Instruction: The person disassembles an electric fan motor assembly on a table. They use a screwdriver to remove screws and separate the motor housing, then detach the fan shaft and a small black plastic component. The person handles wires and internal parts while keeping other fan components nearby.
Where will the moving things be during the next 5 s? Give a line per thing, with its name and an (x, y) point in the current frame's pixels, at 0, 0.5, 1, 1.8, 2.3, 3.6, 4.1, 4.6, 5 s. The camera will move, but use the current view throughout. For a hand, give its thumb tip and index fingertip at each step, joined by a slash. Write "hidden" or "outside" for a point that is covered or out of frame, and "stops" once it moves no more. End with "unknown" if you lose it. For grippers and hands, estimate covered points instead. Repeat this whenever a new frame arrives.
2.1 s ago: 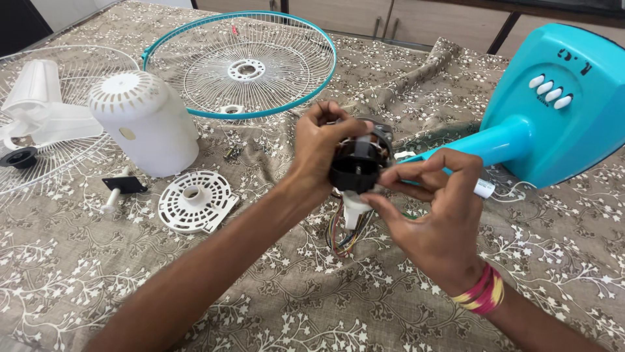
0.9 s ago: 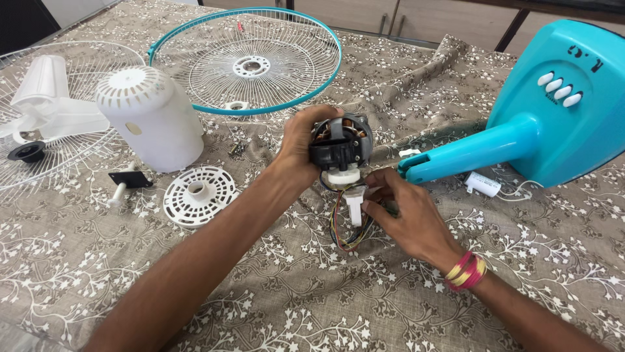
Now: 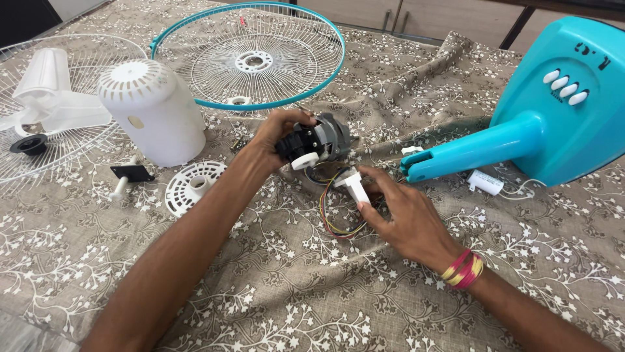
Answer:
fan motor assembly with white bracket and wires: (313, 144) (309, 150) (300, 157) (292, 149) (308, 156) (302, 147) stops
green-handled screwdriver: hidden hidden hidden hidden hidden (413, 200) (410, 196) (385, 132) (313, 101)
left hand: (306, 122)/(309, 120) (301, 130)/(306, 128) (309, 137)/(310, 124) (299, 124)/(306, 124) (306, 125)/(316, 128) (292, 106)/(297, 99) (316, 158)/(287, 131) (297, 158)/(293, 127) (307, 163)/(289, 134)
right hand: (360, 205)/(363, 166) (355, 209)/(361, 177) (351, 212)/(362, 185) (361, 201)/(364, 171) (363, 208)/(357, 197) (396, 201)/(413, 197) (415, 215)/(430, 207) (399, 123)/(396, 113) (314, 87)/(315, 81)

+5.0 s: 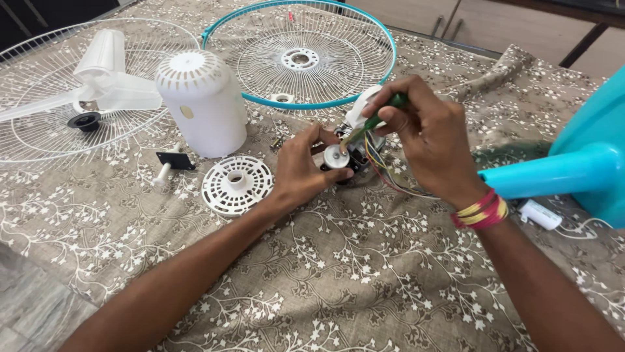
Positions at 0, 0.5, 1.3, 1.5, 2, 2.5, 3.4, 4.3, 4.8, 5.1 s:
green-handled screwdriver: (373, 120) (365, 113) (368, 111) (367, 112) (364, 113) (357, 119) (360, 118) (364, 122) (365, 121) (369, 117)
left hand: (348, 177)/(332, 145) (347, 171)/(339, 135) (346, 169)/(345, 145) (347, 170)/(346, 144) (347, 170)/(346, 144) (344, 171)/(345, 148) (346, 172)/(346, 148) (345, 160)/(346, 147) stops
right hand: (378, 106)/(377, 98) (369, 96)/(364, 58) (373, 91)/(369, 56) (373, 91)/(368, 58) (353, 110)/(356, 63) (360, 115)/(341, 77) (362, 120)/(351, 74) (360, 118)/(354, 76) (364, 116)/(357, 89) (385, 106)/(368, 79)

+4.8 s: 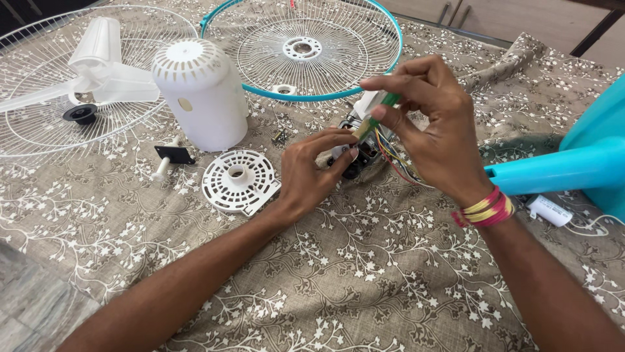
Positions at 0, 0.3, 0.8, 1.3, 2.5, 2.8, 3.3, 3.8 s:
green-handled screwdriver: (377, 117) (381, 114) (380, 114) (378, 116) (390, 106) (391, 106) (395, 102) (398, 99)
left hand: (353, 157)/(355, 142) (353, 156)/(353, 142) (353, 153)/(351, 142) (349, 156)/(355, 142) (362, 142)/(366, 133) (367, 145)/(362, 133) (375, 150)/(361, 121) (367, 145)/(364, 133)
right hand: (375, 113)/(369, 84) (398, 102)/(381, 73) (385, 103)/(379, 63) (382, 106)/(376, 72) (403, 95)/(391, 69) (402, 96)/(394, 69) (404, 91)/(401, 66) (407, 88)/(403, 63)

